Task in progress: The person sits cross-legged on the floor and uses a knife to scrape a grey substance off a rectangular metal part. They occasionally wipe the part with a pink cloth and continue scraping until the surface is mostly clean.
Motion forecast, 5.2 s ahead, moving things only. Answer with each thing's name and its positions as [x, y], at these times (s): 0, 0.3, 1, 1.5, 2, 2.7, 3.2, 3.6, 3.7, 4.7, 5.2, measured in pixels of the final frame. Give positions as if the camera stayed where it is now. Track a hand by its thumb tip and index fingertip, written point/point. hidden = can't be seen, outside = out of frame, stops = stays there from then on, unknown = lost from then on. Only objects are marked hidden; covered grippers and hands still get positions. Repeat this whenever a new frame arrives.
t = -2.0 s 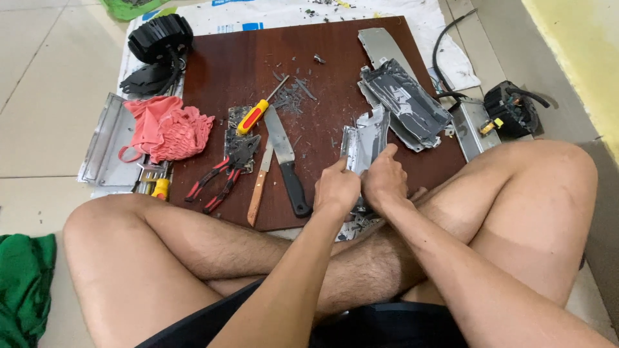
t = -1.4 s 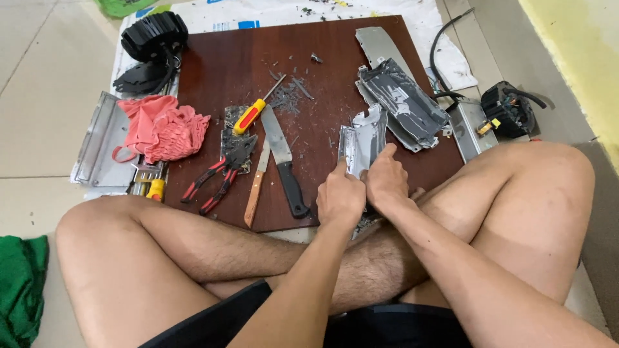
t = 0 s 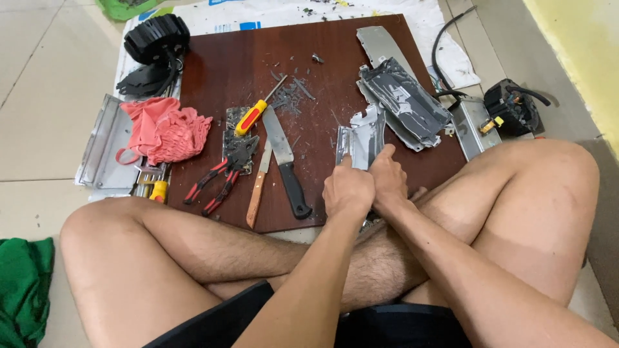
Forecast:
grey-coated rectangular metal part: [361, 149] [358, 148] [360, 155] [359, 153] [358, 155] [357, 158] [355, 161] [356, 178] [358, 178] [350, 192] [350, 193]
left hand: [353, 171]/[346, 157] [350, 172]/[342, 158] [346, 198]/[341, 188] [339, 201]/[332, 175] [343, 206]/[334, 183] [334, 212]/[332, 187] [328, 189]/[328, 164] [324, 219]/[322, 189] [329, 223]/[325, 193] [324, 227]/[320, 197] [330, 235]/[319, 201]
right hand: [371, 170]/[386, 157] [367, 169]/[384, 155] [370, 166]/[387, 151] [366, 170]/[384, 155] [364, 174]/[381, 158] [357, 189]/[384, 147] [349, 197]/[380, 142] [363, 148]/[392, 127] [363, 134]/[386, 117] [362, 158]/[356, 143] [366, 159]/[357, 148]

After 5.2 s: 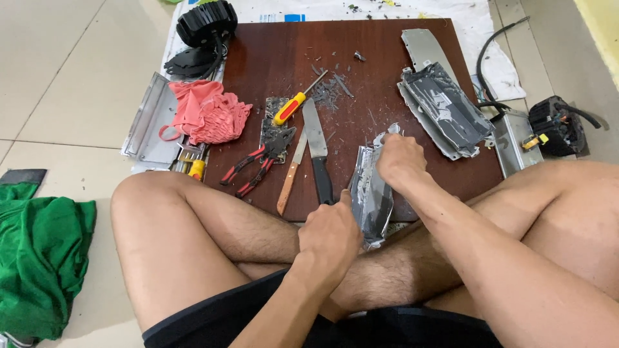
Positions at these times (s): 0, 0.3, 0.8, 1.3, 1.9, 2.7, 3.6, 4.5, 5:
grey-coated rectangular metal part: [372, 191] [372, 187] [380, 179] [378, 185] [379, 186] stops
left hand: [350, 230]/[342, 196] [349, 222]/[345, 191] [361, 210]/[354, 184] [353, 212]/[353, 183] [353, 217]/[354, 186] [353, 214]/[355, 187] [352, 219]/[351, 187] [353, 212]/[354, 183] [353, 209]/[356, 179]

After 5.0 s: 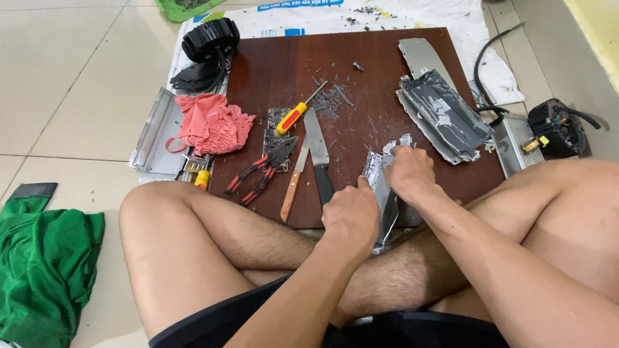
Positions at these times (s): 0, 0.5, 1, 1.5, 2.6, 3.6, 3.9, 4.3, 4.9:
grey-coated rectangular metal part: [382, 193] [380, 190] [380, 197] [381, 193] [378, 188] [378, 182] [381, 181] [376, 173] [374, 168]
left hand: [357, 212]/[359, 182] [359, 206]/[359, 179] [351, 212]/[353, 180] [356, 211]/[357, 183] [364, 226]/[359, 197] [358, 219]/[354, 195] [356, 232]/[350, 199] [356, 220]/[351, 191] [358, 191]/[347, 176]
right hand: [394, 170]/[393, 156] [394, 169]/[394, 155] [393, 167]/[394, 154] [393, 169]/[392, 155] [392, 170]/[392, 156] [379, 189]/[400, 184] [391, 186]/[405, 172] [384, 181]/[401, 150] [382, 180]/[386, 155]

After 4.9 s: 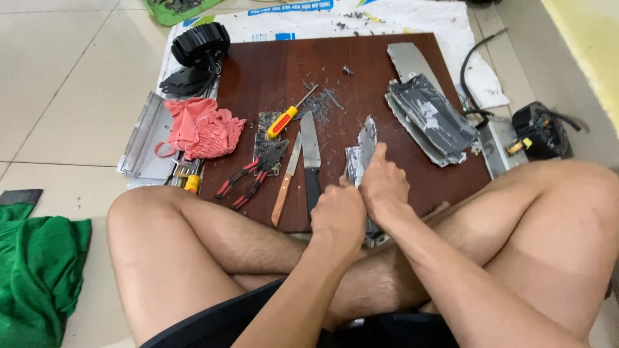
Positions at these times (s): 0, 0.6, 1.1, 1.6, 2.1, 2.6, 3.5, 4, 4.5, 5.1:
grey-coated rectangular metal part: [362, 169] [365, 174] [371, 167] [369, 170] [372, 170] [371, 183] [396, 156] [371, 170] [388, 156] [387, 151]
wooden-handled knife: [286, 181] [286, 181] [286, 181] [286, 181] [286, 181] [286, 181] [286, 181] [290, 152] [287, 143] [287, 144]
red and black pliers: [255, 171] [255, 171] [255, 171] [255, 171] [255, 171] [255, 171] [263, 144] [237, 166] [236, 161] [246, 156]
blue-handled screwdriver: [345, 172] [348, 167] [359, 164] [371, 161] [365, 158] [326, 144] [270, 148] [235, 185] [249, 180] [249, 180]
left hand: [348, 193]/[336, 178] [345, 190]/[341, 180] [357, 206]/[353, 187] [358, 200]/[353, 181] [357, 195]/[354, 179] [315, 188]/[315, 169] [254, 175]/[264, 163] [275, 172]/[275, 166] [269, 170]/[270, 161] [265, 161]/[261, 164]
right hand: [370, 181]/[374, 157] [370, 185]/[383, 156] [386, 177]/[402, 150] [383, 177]/[393, 156] [384, 183]/[394, 160] [386, 177]/[400, 162] [408, 152]/[413, 137] [394, 175]/[400, 154] [419, 159]/[420, 151] [418, 156]/[417, 146]

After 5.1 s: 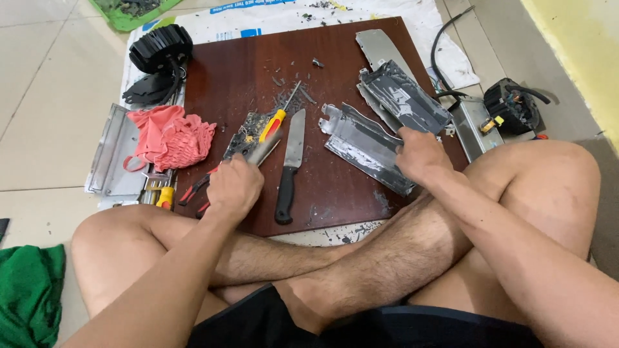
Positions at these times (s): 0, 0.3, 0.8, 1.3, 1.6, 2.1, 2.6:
grey-coated rectangular metal part: [369, 148] [362, 156] [353, 163] [346, 166] stops
wooden-handled knife: [259, 155] [268, 158] [284, 163] [237, 187] [238, 209] [239, 221] [239, 218]
black-handled kitchen knife: [291, 165] [290, 159] [265, 154] stops
left hand: [245, 168]/[241, 171] [312, 179]/[304, 183] [282, 174]/[279, 183] [290, 170]/[280, 174] [288, 177]/[289, 180] [292, 186]/[288, 189] [299, 188]/[291, 190]
right hand: [400, 151]/[399, 140] [390, 158]/[390, 148] [380, 172]/[385, 153] [371, 177]/[374, 160] [371, 176]/[373, 159] [370, 180]/[371, 161] [369, 178]/[370, 152]

